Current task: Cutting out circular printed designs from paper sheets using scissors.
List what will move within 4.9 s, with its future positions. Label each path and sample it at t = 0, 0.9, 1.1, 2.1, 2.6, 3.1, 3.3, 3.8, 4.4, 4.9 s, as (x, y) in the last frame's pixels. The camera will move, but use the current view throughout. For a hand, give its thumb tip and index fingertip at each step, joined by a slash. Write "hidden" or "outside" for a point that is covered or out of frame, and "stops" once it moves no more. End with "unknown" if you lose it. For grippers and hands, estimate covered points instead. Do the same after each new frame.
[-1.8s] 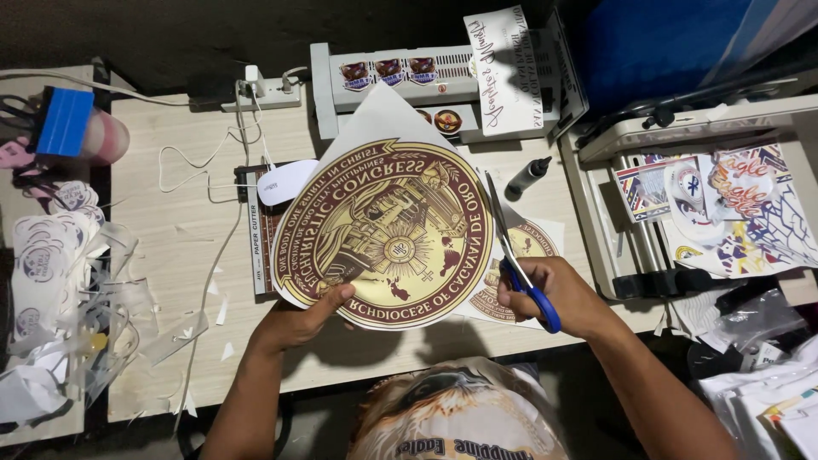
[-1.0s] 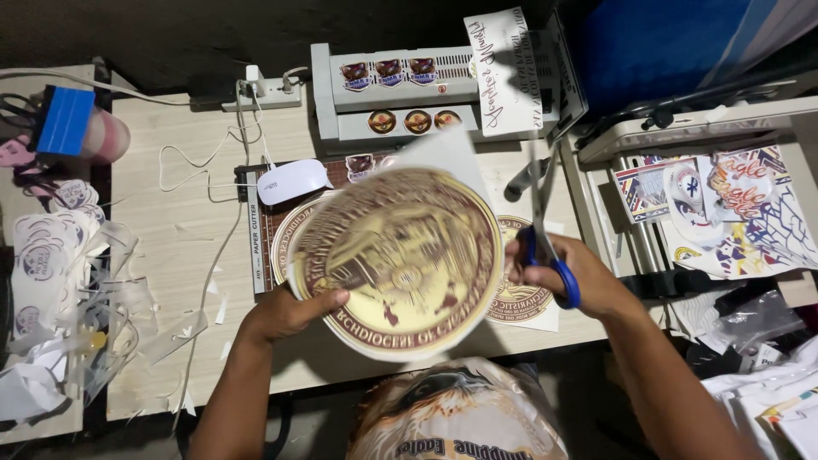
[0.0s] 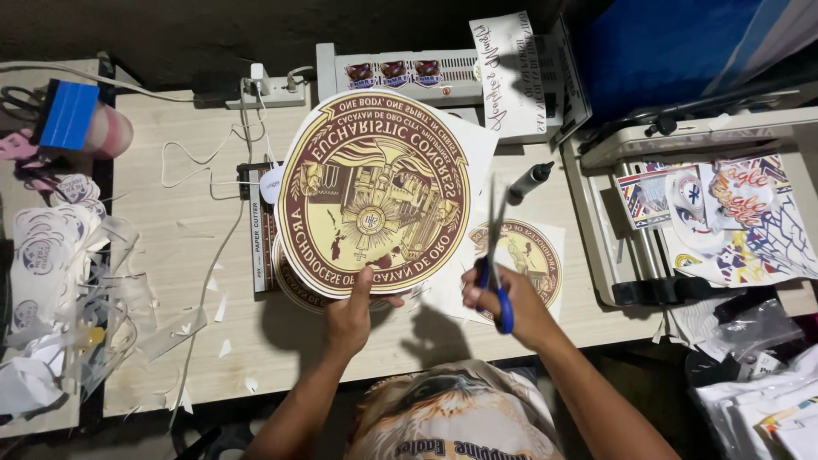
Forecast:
blue-handled scissors: (493, 262) (489, 268) (489, 268) (492, 267) (496, 264) (504, 259) (504, 259) (514, 261) stops
round maroon and gold seal print: (376, 194) (389, 198) (388, 200) (386, 204) (384, 201) (398, 208) (395, 208) (386, 207) (389, 213) (384, 218)
left hand: (367, 271)/(390, 269) (373, 277)/(404, 292) (374, 277)/(404, 284) (376, 282)/(404, 281) (369, 276)/(395, 269) (367, 280)/(386, 271) (367, 278)/(390, 273) (357, 275)/(375, 271) (352, 281)/(367, 276) (345, 279)/(360, 273)
right hand: (469, 288)/(466, 279) (466, 300)/(465, 297) (464, 301)/(464, 296) (467, 293)/(472, 300) (476, 291)/(483, 304) (482, 288)/(486, 294) (485, 287)/(488, 294) (498, 289)/(510, 301) (498, 288)/(512, 299) (505, 294)/(516, 301)

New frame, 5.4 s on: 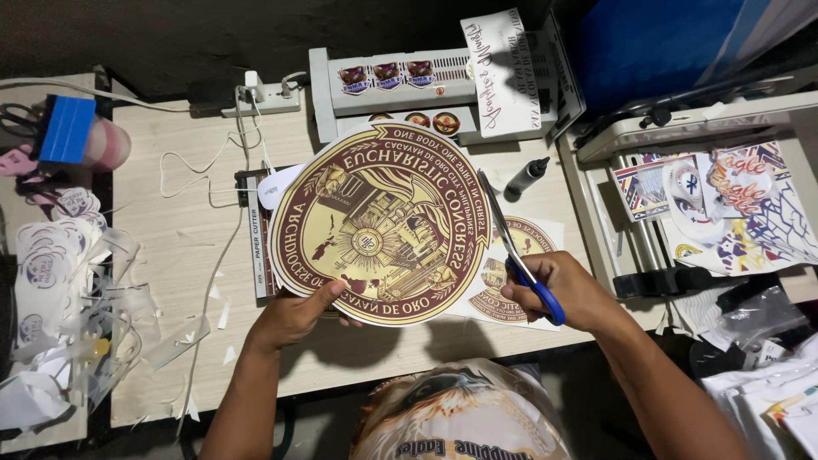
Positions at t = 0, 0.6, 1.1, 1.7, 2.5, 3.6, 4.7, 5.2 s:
blue-handled scissors: (515, 256) (520, 233) (520, 249) (543, 220) (554, 215) (608, 197) (516, 228) (461, 268)
round maroon and gold seal print: (380, 220) (428, 275) (333, 246) (335, 247) (328, 250) stops
square white sheet with maroon and gold seal: (509, 270) (509, 270) (509, 270) (509, 270) (509, 270) (574, 249) (364, 206) (365, 206)
left hand: (341, 281)/(358, 278) (374, 296)/(380, 290) (300, 270)/(301, 261) (319, 266)/(308, 246) (359, 279)/(353, 257) (423, 282)/(416, 250) (376, 267)/(396, 278) (381, 272)/(395, 282)
right hand: (500, 291)/(516, 301) (490, 261)/(493, 256) (504, 264)/(518, 263) (553, 242)/(560, 224) (568, 227)/(569, 218) (634, 219)/(634, 202) (490, 249)/(500, 234) (442, 294)/(446, 297)

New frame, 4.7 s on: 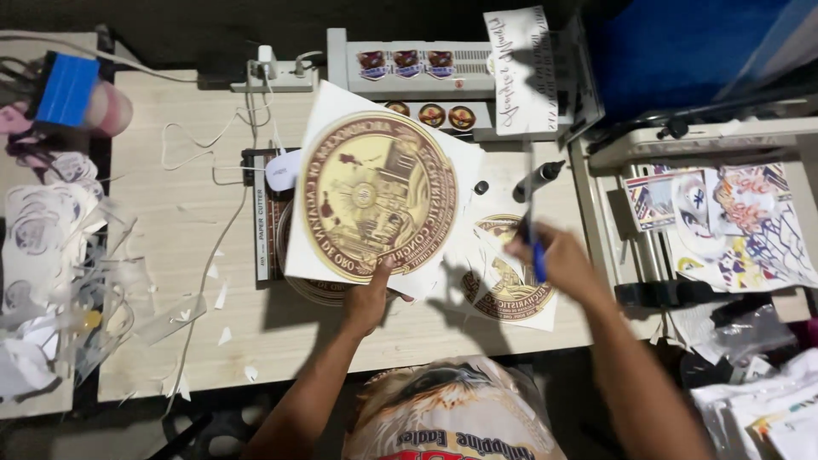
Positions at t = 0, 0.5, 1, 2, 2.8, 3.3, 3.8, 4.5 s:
blue-handled scissors: (533, 230) (476, 265) (478, 264) (491, 267) (510, 259) (516, 261) (519, 261) (527, 262)
square white sheet with maroon and gold seal: (378, 195) (381, 195) (387, 199) (395, 200) (415, 205) (408, 205) stops
left hand: (389, 258)/(406, 271) (396, 264)/(408, 276) (407, 268)/(424, 276) (410, 270)/(423, 284) (415, 276)/(424, 287) (405, 273)/(416, 282) (397, 277)/(401, 296) (383, 282)/(394, 274)
right hand: (506, 249)/(515, 234) (455, 291)/(458, 294) (456, 287)/(461, 293) (472, 290)/(476, 298) (486, 280)/(490, 290) (499, 289)/(509, 300) (501, 290)/(509, 295) (510, 289)/(520, 299)

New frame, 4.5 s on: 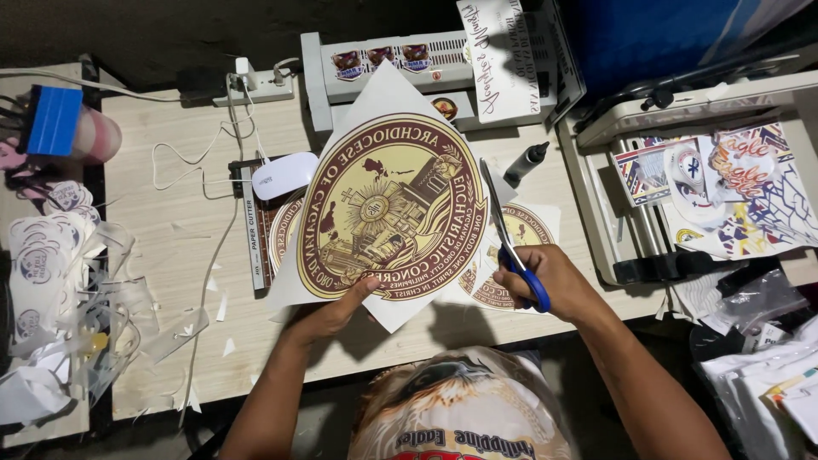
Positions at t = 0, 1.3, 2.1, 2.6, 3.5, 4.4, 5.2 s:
blue-handled scissors: (509, 248) (516, 250) (542, 203) (503, 226) (478, 251) (485, 252) (496, 247)
square white sheet with maroon and gold seal: (391, 207) (387, 213) (427, 194) (389, 191) (380, 191) (378, 189) (388, 192)
left hand: (370, 281)/(383, 272) (360, 278)/(368, 265) (323, 265)/(372, 224) (379, 257)/(403, 274) (379, 263)/(392, 258) (372, 259)/(391, 263) (371, 265)/(382, 261)
right hand: (494, 277)/(505, 286) (503, 277)/(519, 288) (508, 216)/(511, 226) (478, 246)/(476, 244) (456, 276)/(460, 284) (468, 276)/(474, 287) (477, 273)/(481, 280)

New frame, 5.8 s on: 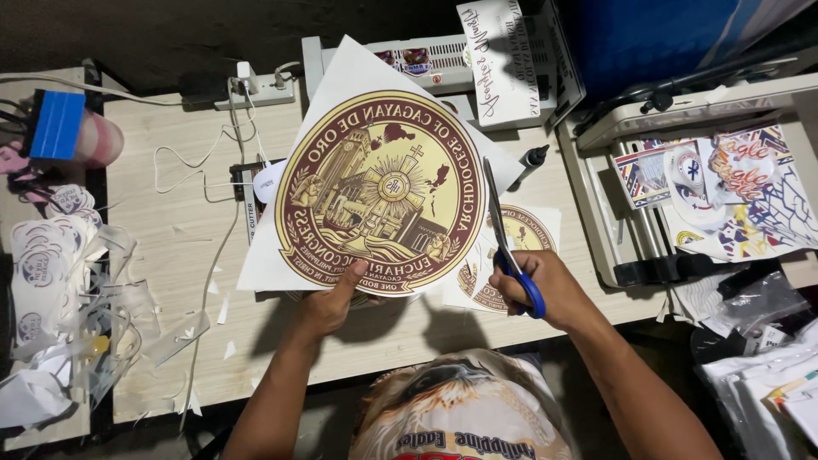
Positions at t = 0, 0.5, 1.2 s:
right hand: (491, 278)/(500, 287) (492, 279)/(499, 283) (505, 281)/(517, 290)

